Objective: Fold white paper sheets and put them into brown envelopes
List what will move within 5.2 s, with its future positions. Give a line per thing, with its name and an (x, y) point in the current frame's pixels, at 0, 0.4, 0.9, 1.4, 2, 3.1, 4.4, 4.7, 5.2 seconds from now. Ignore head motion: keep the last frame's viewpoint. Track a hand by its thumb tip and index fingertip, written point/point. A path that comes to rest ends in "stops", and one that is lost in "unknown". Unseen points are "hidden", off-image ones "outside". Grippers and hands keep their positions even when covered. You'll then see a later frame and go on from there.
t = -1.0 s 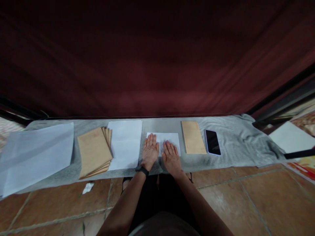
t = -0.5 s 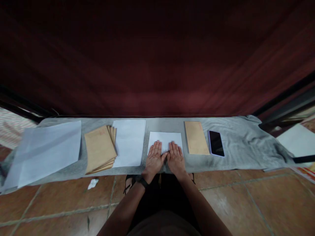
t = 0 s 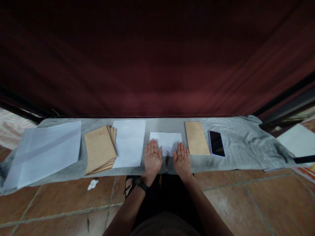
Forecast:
left hand: (161, 150)/(157, 141) (165, 142)/(165, 135) (158, 140)/(155, 133) (164, 147)/(164, 139) (154, 150)/(151, 142) (160, 150)/(155, 142) (162, 146)/(159, 137) (160, 145)/(158, 137) (163, 147)/(162, 138)
right hand: (174, 153)/(177, 143) (168, 142)/(169, 135) (173, 140)/(179, 133) (168, 150)/(168, 141) (173, 151)/(178, 142) (181, 146)/(176, 144) (169, 148)/(171, 139) (172, 146)/(175, 138) (166, 144)/(167, 136)

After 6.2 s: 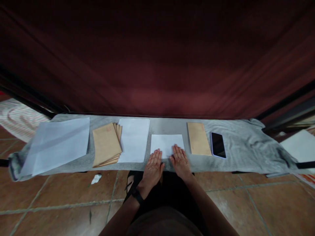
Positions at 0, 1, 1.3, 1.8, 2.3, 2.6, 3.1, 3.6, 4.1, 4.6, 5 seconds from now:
left hand: (163, 164)/(162, 153) (169, 145)/(167, 137) (163, 145)/(160, 137) (163, 146)/(162, 138) (163, 151)/(160, 141) (164, 161)/(162, 150) (161, 167)/(156, 154) (171, 169)/(170, 156) (166, 167)/(164, 155) (167, 168)/(167, 156) (166, 167)/(164, 155)
right hand: (170, 158)/(172, 148) (175, 160)/(179, 149) (175, 159)/(178, 148) (168, 145)/(169, 137) (173, 146)/(178, 137) (174, 146)/(178, 137) (177, 161)/(182, 150) (179, 166)/(184, 154) (183, 162)/(184, 154) (184, 154)/(183, 152) (184, 151)/(183, 152)

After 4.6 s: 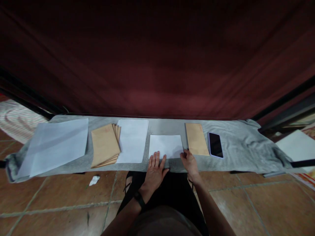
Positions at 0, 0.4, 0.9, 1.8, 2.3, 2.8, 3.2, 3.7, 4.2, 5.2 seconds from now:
folded white paper sheet: (166, 146) (166, 144) (168, 139) (169, 153) (167, 151) (167, 152) (167, 148) (168, 149) (167, 149) (166, 151)
left hand: (166, 168)/(166, 156) (165, 167)/(163, 155) (153, 149)/(157, 147) (159, 161)/(157, 154) (158, 159)/(156, 152) (157, 161)/(156, 152) (156, 154)/(157, 148) (155, 153)/(158, 146) (155, 157)/(160, 149) (151, 164)/(156, 160)
right hand: (182, 154)/(182, 152) (182, 151)/(181, 152) (184, 151)/(181, 149) (182, 170)/(174, 159) (182, 167)/(174, 157) (181, 170)/(172, 161) (175, 168)/(170, 159) (172, 156)/(170, 149) (171, 144)/(171, 136) (179, 168)/(173, 164)

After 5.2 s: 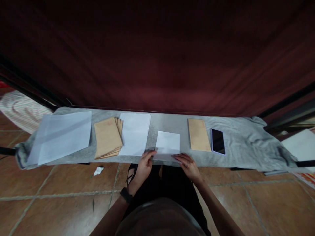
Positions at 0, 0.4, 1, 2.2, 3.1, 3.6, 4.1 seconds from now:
left hand: (153, 158)/(158, 154) (158, 154)/(159, 154) (159, 141)/(158, 143) (159, 139)/(157, 139) (166, 145)/(163, 136) (167, 145)/(163, 136) (179, 146)/(181, 139)
right hand: (180, 162)/(174, 158) (180, 157)/(178, 157) (179, 143)/(180, 146) (169, 146)/(172, 137) (175, 145)/(178, 137) (171, 154)/(173, 144) (175, 160)/(175, 151)

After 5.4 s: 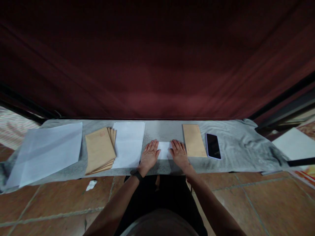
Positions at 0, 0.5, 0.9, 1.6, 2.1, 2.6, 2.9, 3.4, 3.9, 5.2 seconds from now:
left hand: (159, 151)/(159, 143) (157, 148)/(158, 144) (154, 151)/(158, 149) (167, 160)/(165, 150) (164, 159)/(158, 148) (166, 159)/(165, 150) (176, 160)/(177, 151) (174, 159)/(176, 151) (163, 167)/(162, 155) (156, 155)/(157, 147)
right hand: (171, 150)/(171, 142) (172, 143)/(170, 143) (175, 147)/(173, 147) (165, 160)/(162, 150) (169, 159)/(171, 149) (174, 169)/(173, 159) (175, 173)/(174, 163) (177, 175)/(173, 164) (177, 175)/(174, 164) (175, 151)/(172, 145)

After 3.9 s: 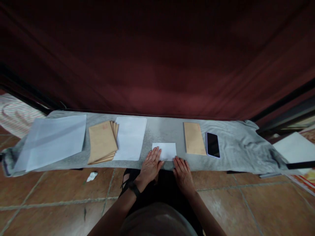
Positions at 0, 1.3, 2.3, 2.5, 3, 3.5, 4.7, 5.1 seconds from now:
left hand: (162, 162)/(162, 151) (156, 150)/(158, 142) (153, 161)/(161, 155) (158, 159)/(163, 154) (167, 157)/(163, 146) (167, 158)/(166, 148) (167, 160)/(168, 150) (159, 155)/(158, 146)
right hand: (175, 171)/(173, 160) (175, 148)/(172, 142) (179, 162)/(173, 156) (170, 158)/(167, 150) (170, 157)/(168, 147) (174, 156)/(175, 147) (173, 161)/(171, 151) (172, 162)/(172, 151)

